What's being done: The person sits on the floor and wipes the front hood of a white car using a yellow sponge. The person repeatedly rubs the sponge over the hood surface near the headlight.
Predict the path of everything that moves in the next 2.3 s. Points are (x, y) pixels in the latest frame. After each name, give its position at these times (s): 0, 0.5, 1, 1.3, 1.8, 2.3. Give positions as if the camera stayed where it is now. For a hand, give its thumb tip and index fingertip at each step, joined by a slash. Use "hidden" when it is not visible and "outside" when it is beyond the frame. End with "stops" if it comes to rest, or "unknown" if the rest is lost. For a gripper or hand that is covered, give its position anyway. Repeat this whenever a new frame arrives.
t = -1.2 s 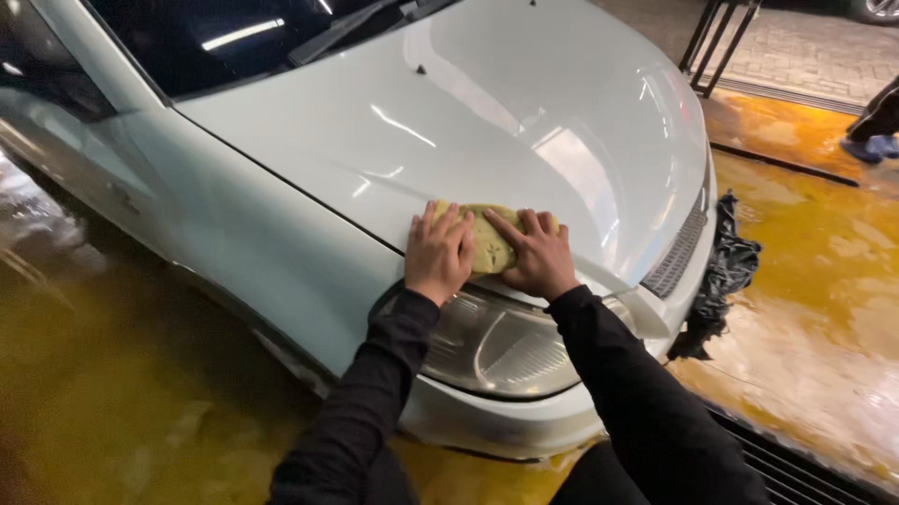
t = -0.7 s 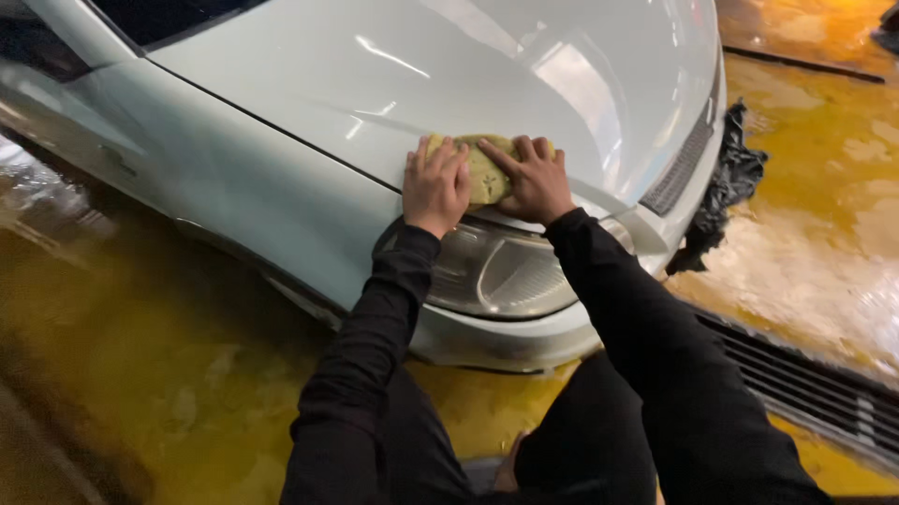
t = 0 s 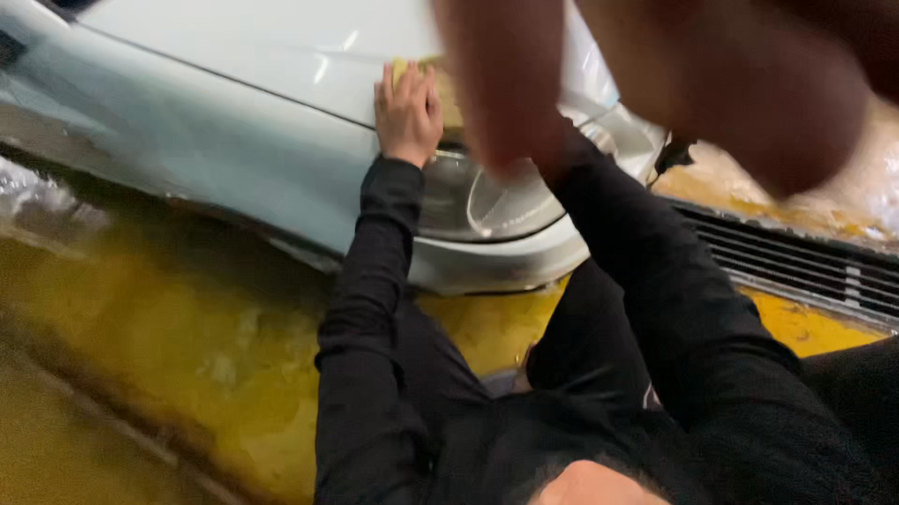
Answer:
yellow sponge: (441, 95) (450, 125) (455, 114) (446, 116) (446, 127) (445, 114)
left hand: (444, 78)/(438, 54) (423, 127)/(423, 95) (441, 108)/(437, 86) (433, 115)/(431, 95) (432, 133)/(429, 110) (435, 111)/(431, 87)

